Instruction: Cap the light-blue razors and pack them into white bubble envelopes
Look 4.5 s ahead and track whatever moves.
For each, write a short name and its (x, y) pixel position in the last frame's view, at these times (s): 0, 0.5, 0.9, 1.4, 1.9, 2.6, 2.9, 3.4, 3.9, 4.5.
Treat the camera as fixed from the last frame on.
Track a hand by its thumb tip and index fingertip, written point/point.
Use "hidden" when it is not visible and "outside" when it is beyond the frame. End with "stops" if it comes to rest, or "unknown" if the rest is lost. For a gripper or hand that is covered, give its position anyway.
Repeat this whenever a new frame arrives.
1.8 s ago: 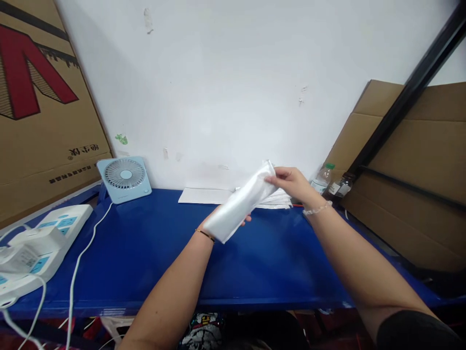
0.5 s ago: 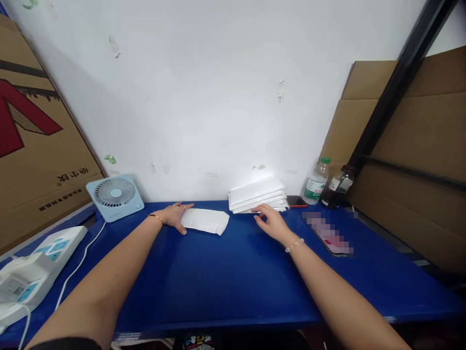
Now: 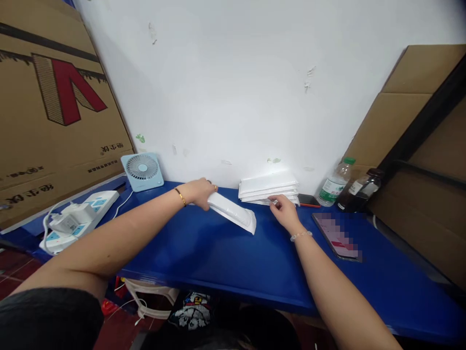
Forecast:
white bubble envelope: (267, 181) (267, 181) (267, 181) (267, 181) (267, 181) (267, 181) (260, 181) (222, 176) stops
white bubble envelope: (228, 210) (219, 201) (197, 188) (178, 184) (170, 199) stops
stack of white bubble envelopes: (269, 190) (269, 190) (269, 190) (269, 190) (269, 190) (269, 190) (258, 188) (221, 185) stops
bunch of light-blue razors: hidden (251, 220) (238, 218) (238, 222) (244, 220) (252, 232) (244, 231) (244, 235) stops
light-blue razor: hidden hidden hidden hidden hidden hidden hidden hidden (245, 225) (239, 210)
left hand: (206, 209)/(213, 197) (196, 196)/(208, 183) (177, 181)/(189, 167) (149, 183)/(164, 165) (239, 226)/(239, 207) (249, 232)/(252, 215) (238, 214)/(240, 207) (235, 217)/(238, 211) (237, 225)/(235, 224) (232, 209)/(233, 209)
right hand: (272, 204)/(269, 200) (261, 215)/(259, 205) (248, 229)/(246, 210) (258, 216)/(256, 205) (255, 218)/(253, 208) (293, 200)/(292, 194) (282, 200)/(280, 197) (243, 197)/(240, 192) (257, 225)/(260, 223) (265, 218)/(268, 217)

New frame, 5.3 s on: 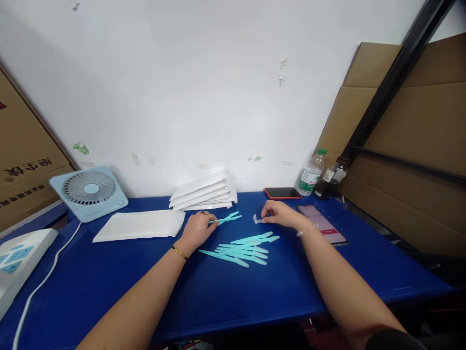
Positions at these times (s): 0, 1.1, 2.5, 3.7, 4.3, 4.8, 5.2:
left hand: (219, 222)/(217, 224) (218, 222)/(216, 227) (234, 242)/(230, 241) (222, 229)/(220, 228) (219, 225)/(218, 226) (232, 243)/(231, 243) (223, 232)/(222, 226)
right hand: (263, 222)/(265, 221) (268, 230)/(266, 225) (256, 239)/(255, 239) (259, 244)/(259, 240) (256, 230)/(256, 228) (253, 242)/(254, 242) (259, 227)/(260, 225)

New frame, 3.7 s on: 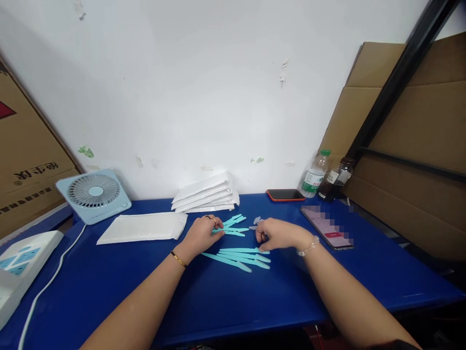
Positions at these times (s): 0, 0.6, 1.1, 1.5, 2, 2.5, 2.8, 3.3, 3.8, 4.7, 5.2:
light-blue razor: hidden hidden hidden (230, 275) (230, 275) (230, 275) (225, 284) (226, 228) (230, 227) (229, 254) (229, 254)
left hand: (225, 232)/(222, 231) (221, 227)/(220, 228) (234, 246)/(234, 245) (225, 234)/(224, 229) (234, 249)/(229, 252) (222, 231)/(221, 228) (234, 244)/(226, 245) (225, 231)/(222, 238) (226, 229)/(224, 236) (220, 233)/(218, 234) (223, 223)/(222, 231)
right hand: (261, 248)/(262, 243) (258, 232)/(259, 230) (255, 245)/(257, 245) (262, 230)/(263, 228) (258, 249)/(256, 250) (262, 226)/(261, 225) (246, 268)/(243, 259) (258, 226)/(259, 229) (247, 227)/(249, 229) (272, 234)/(268, 232) (261, 223)/(260, 224)

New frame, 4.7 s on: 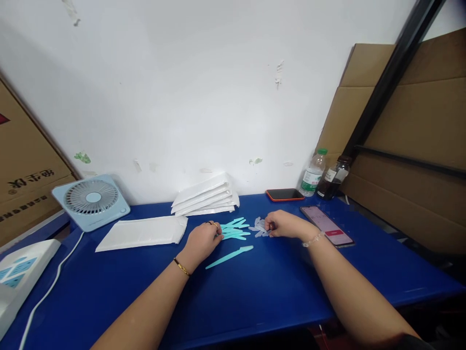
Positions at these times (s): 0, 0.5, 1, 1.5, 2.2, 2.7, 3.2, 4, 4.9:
light-blue razor: (226, 230) (226, 232) (232, 227) (233, 238) (230, 261) stops
light-blue razor: hidden hidden hidden hidden (230, 228) (232, 225) (237, 232) (236, 253) (236, 253)
clear plastic razor cap: (264, 227) (258, 219) (249, 217) (246, 233) hidden hidden hidden hidden hidden
left hand: (221, 235)/(219, 236) (224, 226)/(222, 234) (228, 229)/(226, 241) (235, 240)/(230, 249) (223, 234)/(221, 241) (224, 230)/(223, 237) (229, 235)/(229, 242) (224, 238)/(221, 241) (225, 230)/(224, 233)
right hand: (273, 235)/(269, 232) (261, 224)/(260, 225) (256, 218)/(255, 218) (250, 235)/(251, 236) (260, 230)/(259, 232) (251, 223)/(249, 223) (247, 231)/(246, 230) (260, 235)/(260, 235) (249, 226)/(250, 222)

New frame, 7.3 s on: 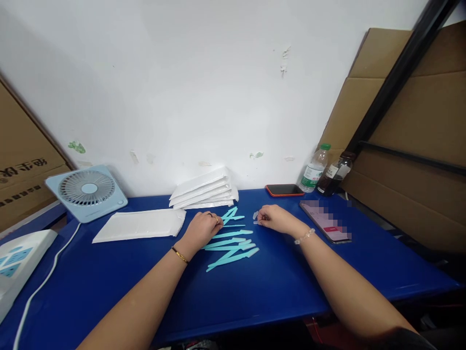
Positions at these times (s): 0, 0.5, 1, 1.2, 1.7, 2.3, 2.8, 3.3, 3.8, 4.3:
light-blue razor: hidden hidden hidden hidden (225, 218) (230, 220) (234, 220) (234, 226) hidden hidden
clear plastic razor cap: (257, 221) (250, 211) (248, 212) (247, 216) hidden hidden hidden hidden hidden hidden
left hand: (221, 225)/(220, 230) (221, 217)/(220, 224) (220, 218)/(218, 226) (222, 219)/(220, 227) (217, 221)/(218, 217) (216, 219)/(215, 224) (219, 219)/(218, 225) (222, 224)/(221, 222) (223, 226)/(223, 225) (218, 229)/(218, 231)
right hand: (261, 222)/(260, 224) (254, 214)/(258, 212) (251, 218)/(254, 215) (249, 221)/(252, 218) (263, 213)/(264, 215) (257, 217)/(256, 219) (252, 220)/(250, 222) (263, 211)/(255, 209) (259, 218)/(257, 219) (253, 211)/(252, 209)

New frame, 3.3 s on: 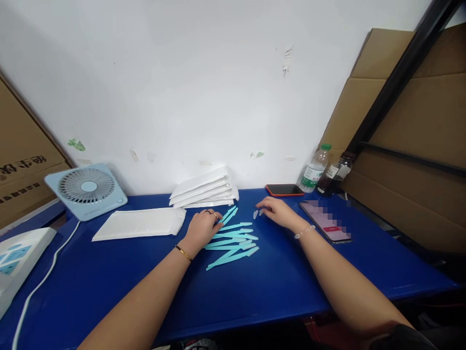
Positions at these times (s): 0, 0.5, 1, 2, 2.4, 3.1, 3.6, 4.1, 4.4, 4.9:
light-blue razor: hidden hidden (224, 216) (224, 216) (224, 216) (224, 222) (229, 215) (230, 216) (233, 224) hidden
clear plastic razor cap: hidden hidden hidden hidden hidden (256, 216) (246, 212) (242, 213) hidden hidden
left hand: (222, 223)/(221, 222) (223, 226)/(224, 224) (218, 228)/(218, 231) (220, 224)/(219, 227) (222, 222)/(223, 222) (217, 222)/(217, 223) (221, 217)/(219, 220) (223, 219)/(221, 222) (228, 228)/(225, 223) (227, 248)/(229, 242)
right hand: (264, 210)/(256, 209) (259, 218)/(257, 218) (253, 210)/(252, 209) (250, 211)/(249, 215) (251, 210)/(250, 214) (263, 219)/(257, 217) (249, 212)/(251, 211) (247, 217)/(246, 213) (244, 226)/(241, 217) (242, 247)/(236, 243)

